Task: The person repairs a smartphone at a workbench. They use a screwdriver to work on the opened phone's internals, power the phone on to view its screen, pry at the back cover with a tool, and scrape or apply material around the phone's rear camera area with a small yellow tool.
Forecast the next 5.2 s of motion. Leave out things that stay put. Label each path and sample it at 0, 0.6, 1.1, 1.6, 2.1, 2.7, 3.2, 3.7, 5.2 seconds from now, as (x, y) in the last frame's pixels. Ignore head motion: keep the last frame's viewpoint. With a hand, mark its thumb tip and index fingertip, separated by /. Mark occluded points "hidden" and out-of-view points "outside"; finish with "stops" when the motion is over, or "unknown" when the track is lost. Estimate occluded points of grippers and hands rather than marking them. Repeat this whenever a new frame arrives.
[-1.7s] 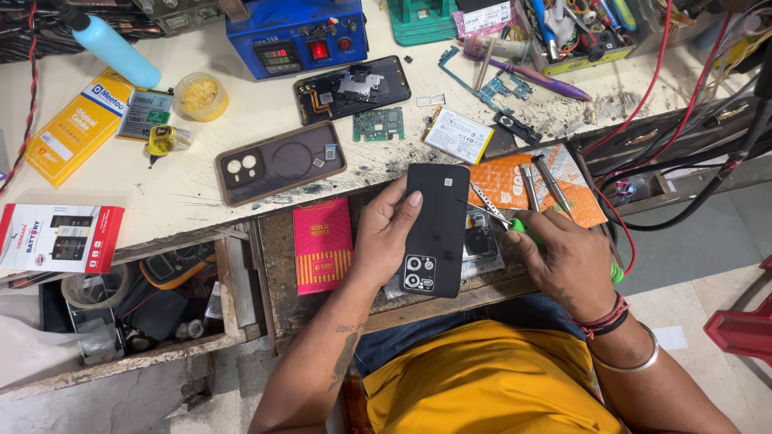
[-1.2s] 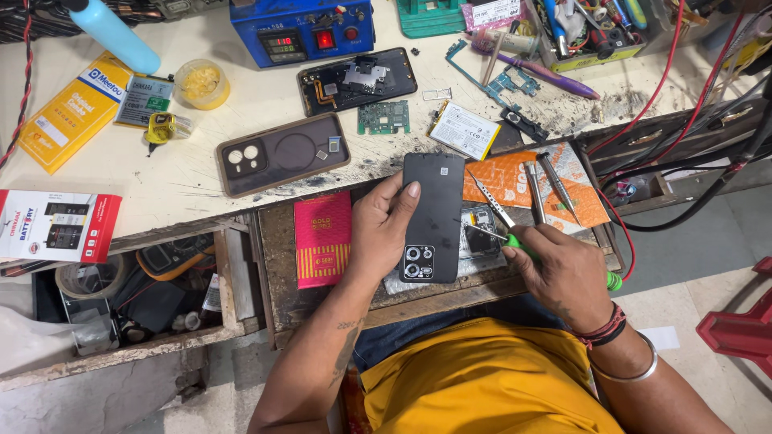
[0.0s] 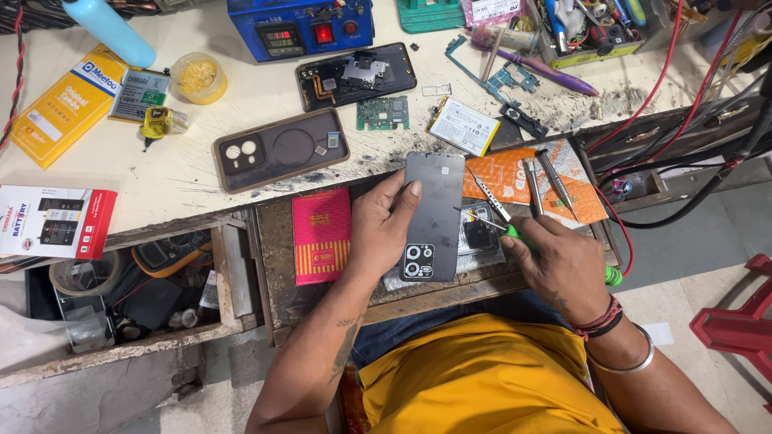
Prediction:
black phone back cover: (432, 217) (431, 218) (429, 217) (429, 217) (429, 216) (428, 215) (417, 204) (412, 201) (444, 248)
green rotary tool with metal tip: (557, 251) (557, 250) (554, 253) (553, 252) (553, 253) (553, 256) (549, 265) (547, 273) (572, 240)
left hand: (419, 185)/(426, 166) (420, 186)/(425, 165) (418, 186)/(424, 165) (418, 185)/(425, 165) (417, 184)/(425, 166) (415, 182)/(424, 164) (398, 173)/(405, 155) (392, 171)/(398, 154) (448, 216)/(452, 200)
right hand: (502, 240)/(512, 225) (502, 239)/(512, 223) (500, 239)/(511, 225) (500, 239)/(510, 223) (501, 242)/(510, 226) (500, 245)/(509, 232) (497, 262)/(504, 245) (496, 272)/(505, 256) (516, 228)/(528, 213)

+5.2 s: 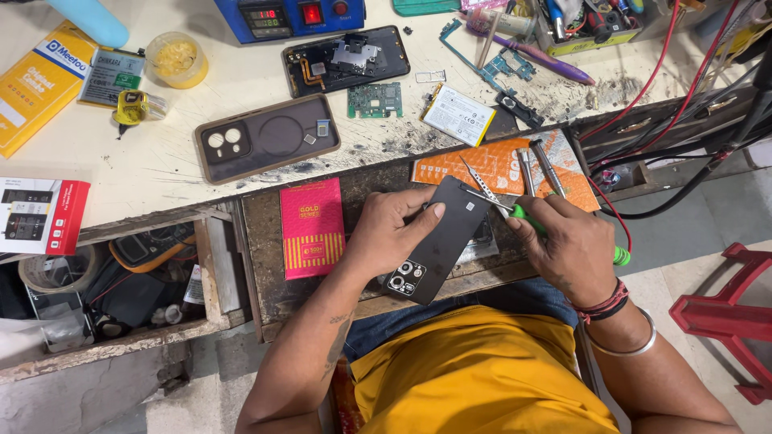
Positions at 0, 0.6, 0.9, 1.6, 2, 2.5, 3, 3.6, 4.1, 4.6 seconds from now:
left hand: (441, 208)/(445, 192) (439, 207)/(441, 192) (438, 212)/(440, 195) (444, 220)/(452, 207) (442, 218)/(450, 204) (442, 217)/(449, 208) (443, 219)/(451, 205) (439, 214)/(441, 199) (437, 212)/(445, 200) (439, 213)/(448, 199)

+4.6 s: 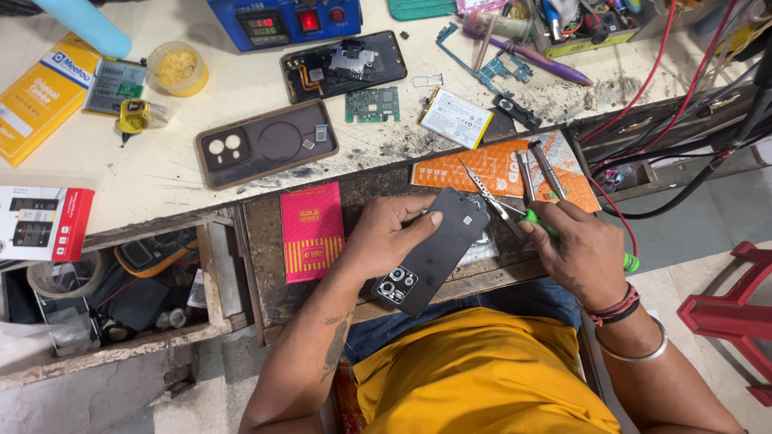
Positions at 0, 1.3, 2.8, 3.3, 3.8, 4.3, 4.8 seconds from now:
black phone back cover: (433, 252) (432, 250) (436, 255) (365, 266) (309, 235) stops
green rotary tool with metal tip: (577, 237) (563, 243) (567, 239) (581, 246) (579, 257) (547, 305) (536, 322)
left hand: (439, 216)/(447, 202) (439, 215)/(446, 201) (443, 219)/(448, 204) (361, 235)/(360, 203) (287, 216)/(264, 200) (455, 331)/(450, 317) (422, 346)/(419, 346)
right hand: (520, 223)/(532, 208) (509, 234)/(519, 219) (515, 221)/(526, 210) (552, 228)/(559, 220) (540, 241)/(548, 230) (492, 333)/(490, 304) (488, 352)/(485, 328)

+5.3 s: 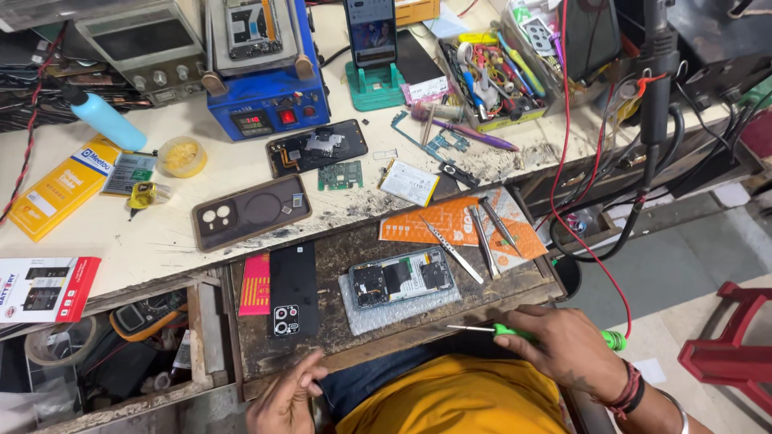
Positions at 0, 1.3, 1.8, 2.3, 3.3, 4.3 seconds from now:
green rotary tool with metal tip: (552, 335) (524, 74) stops
small yellow glue tube: (148, 194) (148, 194) (148, 194) (148, 194) (148, 194) (405, 359)
left hand: (304, 376)/(315, 352) (391, 364)/(379, 363) unknown

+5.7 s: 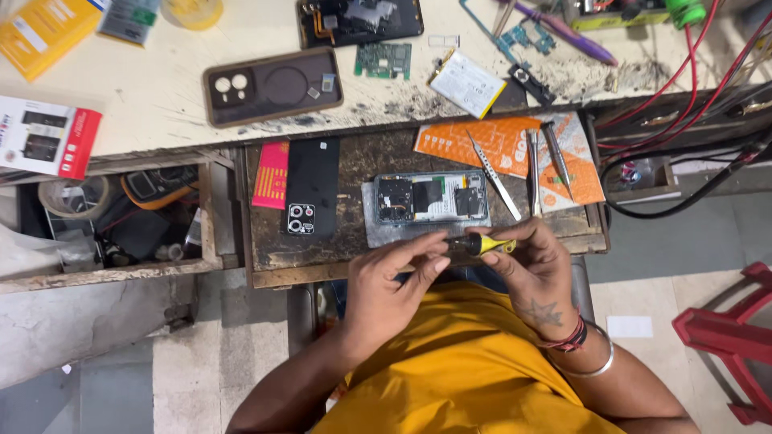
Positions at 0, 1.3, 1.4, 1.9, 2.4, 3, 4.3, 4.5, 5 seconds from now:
small yellow glue tube: (478, 246) (472, 261) (473, 256) (487, 249) (494, 249) (487, 254) (508, 238) (498, 226) (422, 188)
left hand: (444, 263)/(443, 234) (438, 256)/(440, 243) (440, 258)/(442, 247) (424, 247)/(429, 250) (377, 295)/(379, 292) (442, 271)/(443, 248) unknown
right hand: (489, 256)/(499, 243) (479, 268)/(490, 262) (481, 269)/(491, 258) (492, 259)/(502, 244) (506, 253)/(503, 241) (502, 258)/(496, 243) (503, 257)/(514, 239) (498, 243)/(508, 224) (419, 204)/(409, 180)

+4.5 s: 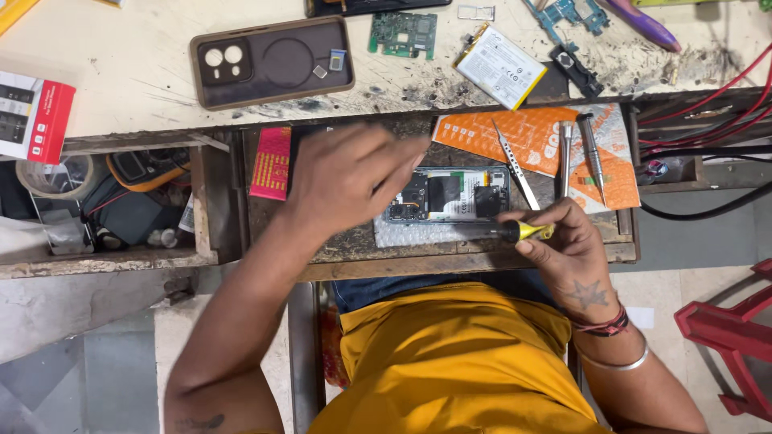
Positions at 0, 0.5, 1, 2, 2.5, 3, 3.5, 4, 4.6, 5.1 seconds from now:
small yellow glue tube: (522, 230) (438, 182) (420, 173) (420, 158) (424, 152) (437, 151) (452, 150) (468, 149) (487, 149) (502, 151)
left hand: (415, 153)/(420, 136) (387, 163)/(392, 149) (389, 160)/(392, 149) (392, 158)/(394, 149) (392, 158)/(394, 150) (391, 159)/(393, 151) (391, 159)/(395, 150) (389, 159)/(394, 151) (386, 157)/(392, 149) (403, 205)/(399, 153)
right hand: (517, 244)/(530, 224) (433, 198)/(423, 172) (415, 193)/(410, 168) (412, 182)/(415, 159) (417, 173)/(422, 152) (429, 173)/(433, 152) (446, 173)/(455, 151) (462, 171)/(474, 155) (479, 171)/(493, 154) (494, 172)/(509, 154)

